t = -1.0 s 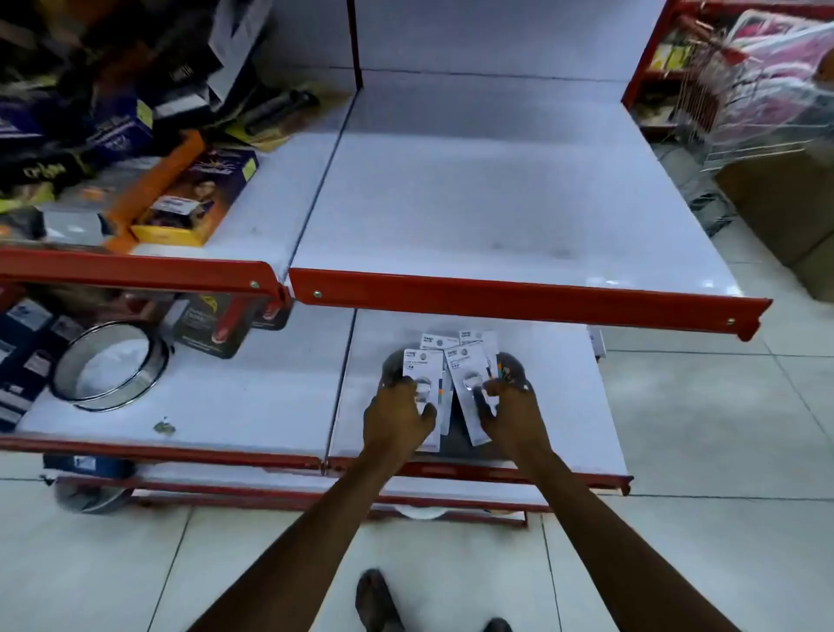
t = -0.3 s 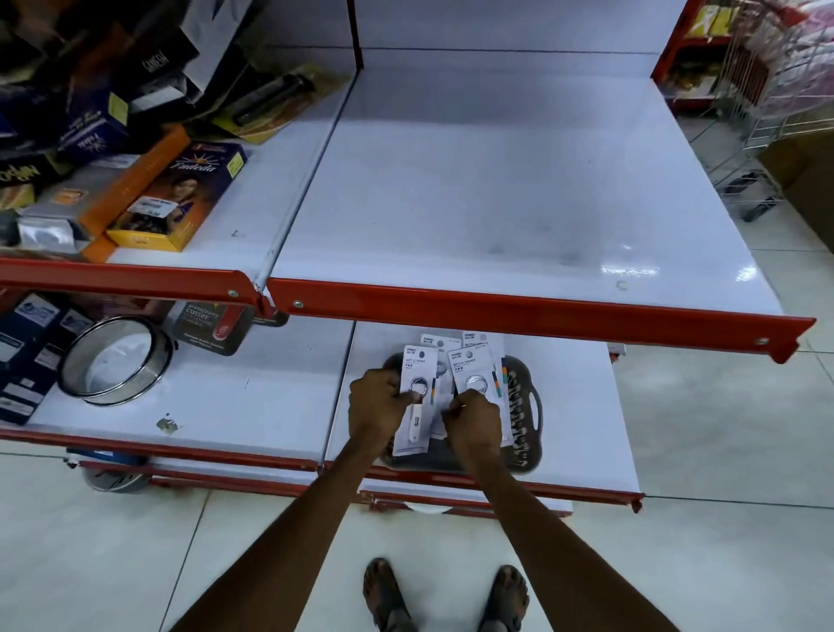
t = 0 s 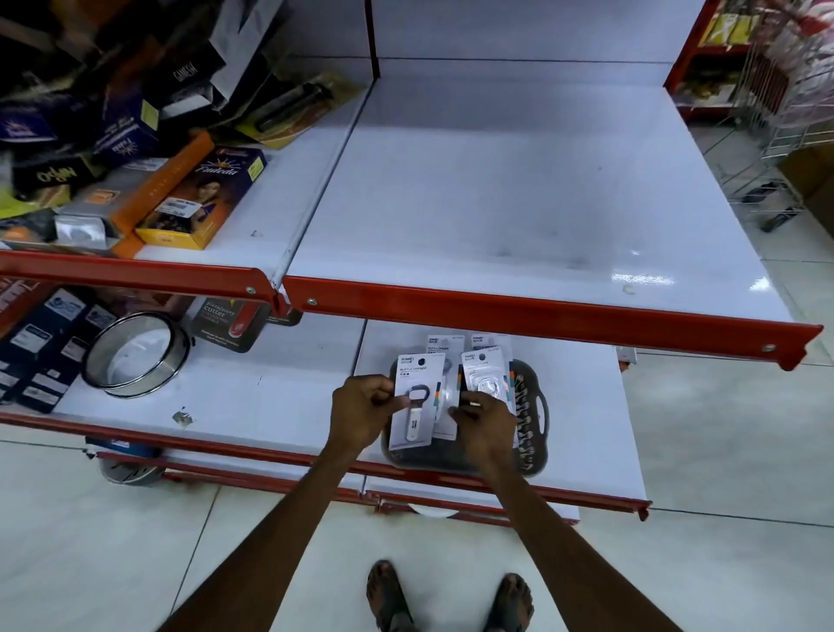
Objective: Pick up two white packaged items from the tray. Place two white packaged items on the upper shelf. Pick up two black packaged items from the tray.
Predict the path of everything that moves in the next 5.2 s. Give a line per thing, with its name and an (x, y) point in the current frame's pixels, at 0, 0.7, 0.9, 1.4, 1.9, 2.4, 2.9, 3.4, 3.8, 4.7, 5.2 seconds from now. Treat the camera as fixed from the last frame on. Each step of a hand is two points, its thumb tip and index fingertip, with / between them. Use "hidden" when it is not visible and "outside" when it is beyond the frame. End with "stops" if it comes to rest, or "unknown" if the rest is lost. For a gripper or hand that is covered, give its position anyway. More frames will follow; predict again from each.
white bottle opener pack: (416, 400) (386, 364) (361, 242) (414, 217) (415, 237) (425, 244) stops
white bottle opener pack: (487, 387) (482, 375) (525, 276) (494, 216) (494, 240) (486, 244) (488, 242) (489, 251) stops
black bottle opener pack: (447, 381) (447, 381) (447, 381) (447, 381) (447, 381) (447, 381) (447, 381) (447, 381) (492, 406) (460, 384) (534, 198)
black bottle opener pack: (485, 343) (485, 343) (485, 343) (485, 343) (485, 343) (485, 343) (485, 343) (485, 343) (497, 384) (547, 375) (653, 194)
left hand: (409, 400)/(396, 401) (348, 362)/(352, 348) (316, 237)/(297, 194) (398, 192)/(386, 183) (436, 254)/(431, 219) (443, 264)/(441, 225) (448, 254)/(446, 218) (456, 423)/(456, 416) (482, 400)/(475, 396) (430, 374)/(427, 373) (514, 168)/(501, 166)
right hand: (449, 411)/(459, 400) (512, 434)/(520, 427) (563, 362)/(565, 334) (519, 240)/(525, 242) (477, 256)/(491, 220) (470, 261)/(481, 229) (477, 260)/(478, 219) (529, 433)/(519, 424) (508, 401)/(504, 386) (580, 394)/(569, 388) (684, 206)/(683, 208)

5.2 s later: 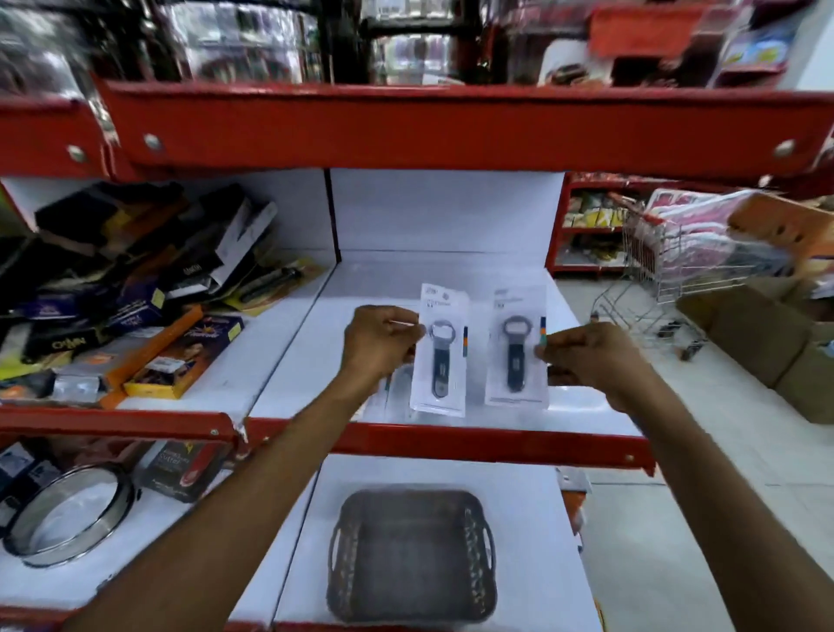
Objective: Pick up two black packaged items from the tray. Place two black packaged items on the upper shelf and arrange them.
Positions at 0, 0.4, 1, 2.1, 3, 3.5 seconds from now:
black bottle opener pack: (442, 351) (462, 386) stops
black bottle opener pack: (517, 347) (519, 387) (519, 387) (508, 386) stops
left hand: (423, 332)/(415, 330) (456, 365)/(444, 365) (474, 394)/(470, 378) (411, 362)/(420, 343) (370, 394)/(379, 368) (409, 398)/(418, 365)
right hand: (537, 354)/(541, 355) (544, 389)/(559, 394) (509, 392)/(509, 370) (481, 378)/(483, 349) (411, 394)/(410, 372) (448, 390)/(452, 384)

